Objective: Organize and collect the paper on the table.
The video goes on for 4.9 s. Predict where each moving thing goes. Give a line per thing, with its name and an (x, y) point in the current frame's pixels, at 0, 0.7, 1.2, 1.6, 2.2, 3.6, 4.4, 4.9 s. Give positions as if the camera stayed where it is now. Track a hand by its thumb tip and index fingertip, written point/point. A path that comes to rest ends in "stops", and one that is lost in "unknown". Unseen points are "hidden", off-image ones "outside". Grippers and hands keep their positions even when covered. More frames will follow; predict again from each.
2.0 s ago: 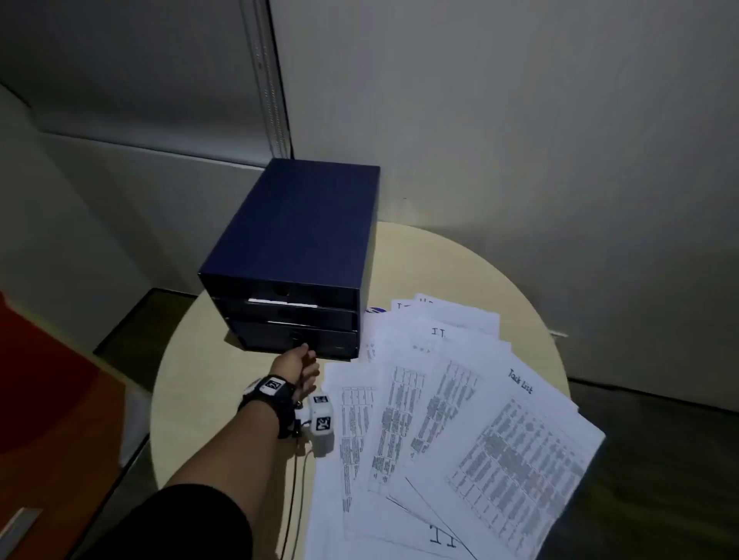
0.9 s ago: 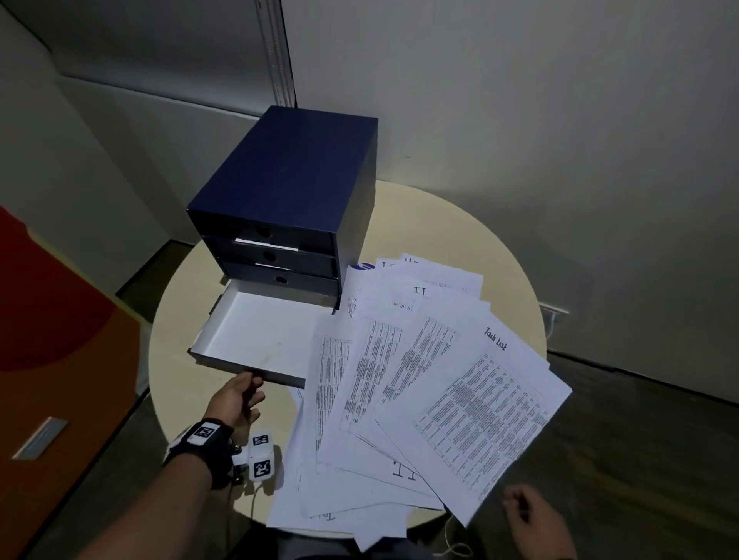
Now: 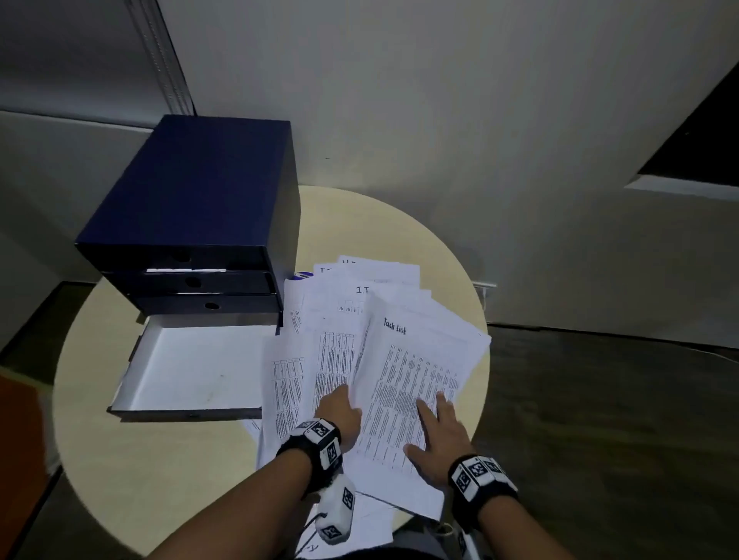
stack of printed white papers: (393, 387) (409, 346) (399, 400) (395, 406) (396, 405) (382, 369) (243, 349) (237, 351)
left hand: (356, 408)/(352, 403) (349, 349)/(351, 346) (283, 399)/(250, 370) (304, 433)/(282, 384) (320, 418)/(298, 408) (314, 370)/(306, 344) (194, 369)/(188, 380) (182, 374)/(177, 389)
right hand: (406, 443)/(422, 397) (430, 378)/(453, 361) (430, 423)/(461, 425) (435, 432)/(464, 427) (440, 436)/(461, 429) (427, 381)/(415, 377) (403, 388)/(411, 375) (429, 400)/(428, 412)

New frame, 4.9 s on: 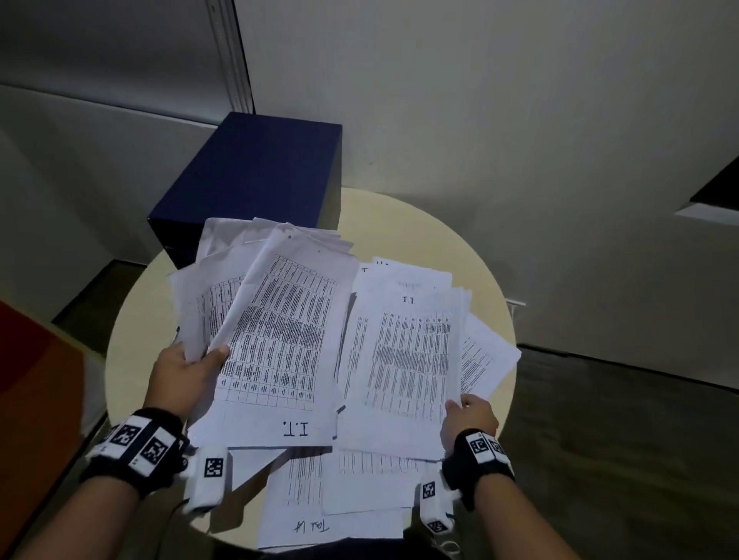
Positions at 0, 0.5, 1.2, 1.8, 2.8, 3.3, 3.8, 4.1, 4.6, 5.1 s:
stack of printed white papers: (275, 333) (294, 321) (375, 309) (355, 304) (288, 307) (303, 305) (306, 316) (349, 314) (287, 327) (287, 323)
left hand: (227, 345)/(220, 359) (249, 331)/(244, 348) (297, 310)/(312, 321) (299, 340)/(299, 308) (243, 343)/(242, 312) (259, 334)/(258, 317) (283, 347)/(286, 319) (295, 331)/(301, 311) (241, 344)/(245, 339) (247, 341)/(249, 319)
right hand: (453, 404)/(451, 415) (518, 413)/(517, 410) (449, 352)/(446, 341) (424, 364)/(422, 357) (437, 388)/(439, 387) (523, 339)/(525, 331) (473, 322)/(472, 312) (409, 358)/(416, 340) (432, 388)/(467, 387) (465, 395)/(471, 395)

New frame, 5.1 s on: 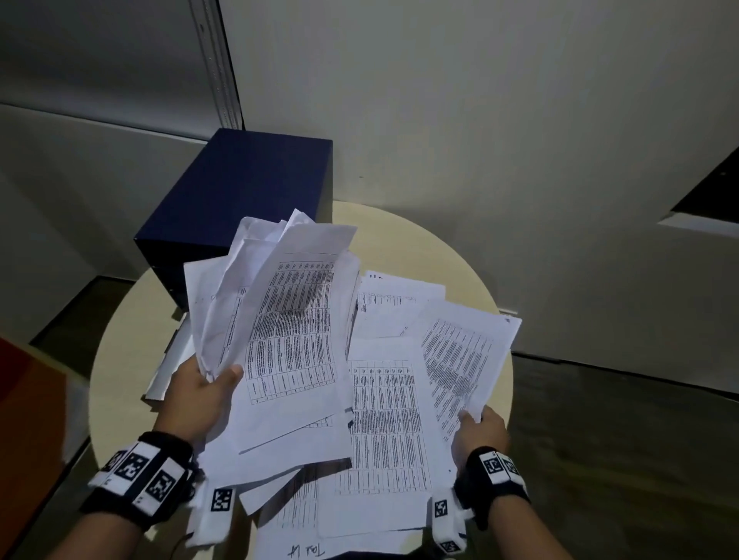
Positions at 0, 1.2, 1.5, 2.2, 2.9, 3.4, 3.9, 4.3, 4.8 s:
stack of printed white papers: (281, 344) (365, 341) (400, 309) (481, 380) (445, 446) (439, 444) (429, 439) (426, 443) (419, 448)
left hand: (240, 365)/(241, 342) (294, 351)/(290, 389) (336, 369)/(332, 350) (341, 414)/(331, 384) (343, 436)/(342, 414) (348, 427)/(353, 419) (335, 431)/(334, 400) (334, 429)/(324, 440) (320, 414)/(313, 425)
right hand: (463, 411)/(468, 410) (437, 364)/(451, 342) (446, 354)/(447, 360) (500, 411)/(511, 418) (480, 473)/(503, 477) (472, 471)/(487, 471) (465, 468)/(468, 466) (458, 471)/(478, 471) (463, 475)/(469, 474)

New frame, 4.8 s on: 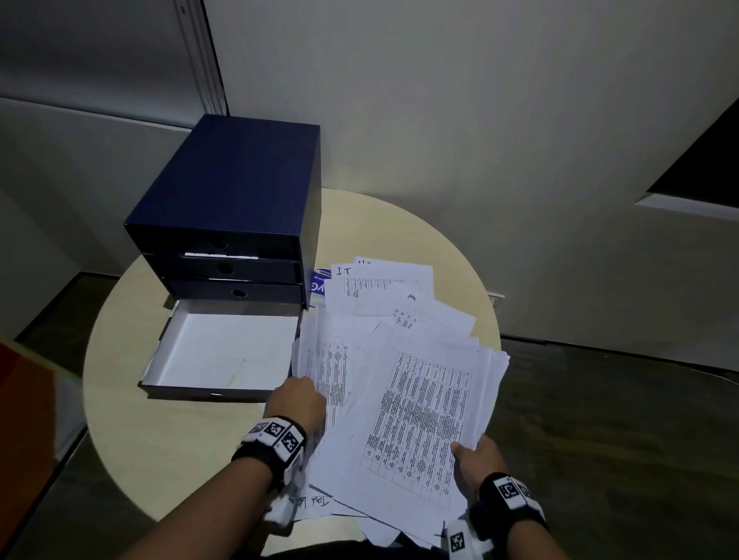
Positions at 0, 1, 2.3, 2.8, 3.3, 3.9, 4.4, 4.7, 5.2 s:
stack of printed white papers: (413, 423) (390, 391) (446, 334) (462, 364) (450, 425) (437, 419) (420, 407) (430, 416) (448, 426)
left hand: (318, 392)/(311, 403) (315, 353)/(295, 369) (375, 350)/(362, 314) (377, 385)/(373, 368) (352, 381)/(341, 372) (297, 301)/(307, 295) (346, 396)/(351, 373) (377, 410)/(375, 404) (339, 381)/(320, 363)
right hand: (456, 445)/(462, 444) (454, 443)/(466, 442) (484, 383)/(487, 381) (478, 397)/(488, 411) (485, 459)/(493, 464) (466, 444)/(474, 448) (469, 406)/(466, 418) (464, 448)/(471, 425) (481, 458)/(487, 437)

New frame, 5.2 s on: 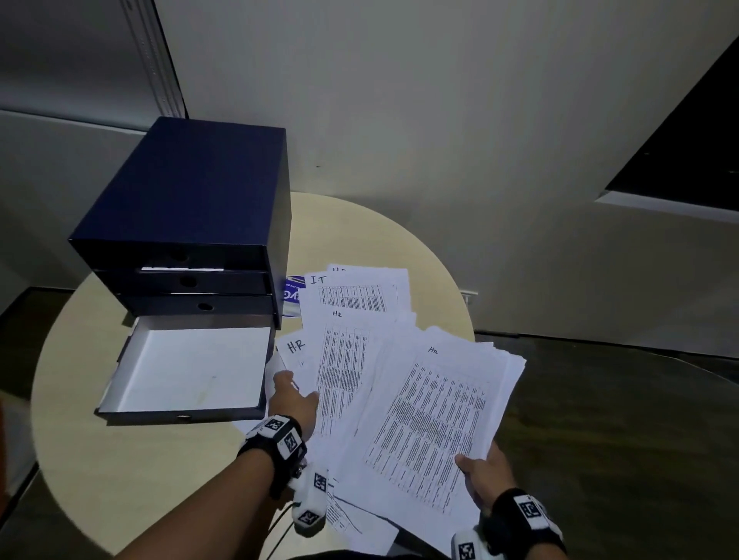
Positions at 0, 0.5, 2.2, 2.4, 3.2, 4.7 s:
stack of printed white papers: (427, 430) (425, 434) (413, 454) (411, 437) (423, 429) (408, 403)
left hand: (315, 392)/(294, 375) (325, 381)/(322, 388) unknown
right hand: (460, 459)/(465, 438) (456, 464)/(462, 443) (450, 449)/(450, 438) (455, 428)/(451, 432) (459, 457)/(469, 434) (438, 431)/(455, 427)

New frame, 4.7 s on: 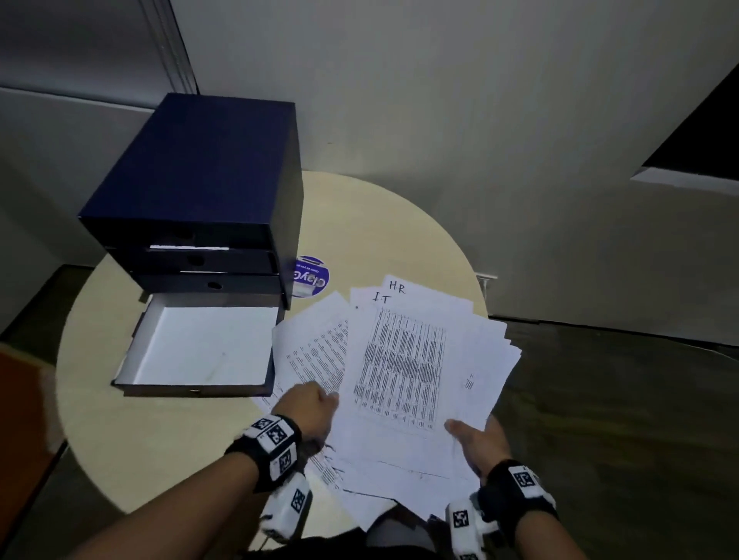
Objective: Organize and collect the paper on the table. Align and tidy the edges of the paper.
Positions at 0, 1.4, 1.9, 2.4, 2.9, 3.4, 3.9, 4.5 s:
stack of printed white papers: (416, 387) (401, 447) (396, 406) (402, 353) (414, 292) (395, 298) (387, 309) (378, 306)
left hand: (339, 394)/(325, 408) (314, 254)/(293, 215) (336, 366)/(310, 356) (348, 369)/(335, 346) (342, 282)/(355, 286) (325, 310)/(313, 275) (327, 319)/(319, 281) (314, 320)/(318, 270)
right hand: (445, 416)/(464, 413) (443, 436)/(448, 419) (455, 416)/(455, 420) (442, 398)/(446, 365) (440, 329)/(449, 353) (440, 337)/(443, 333) (438, 336)/(440, 322) (429, 335)/(448, 295)

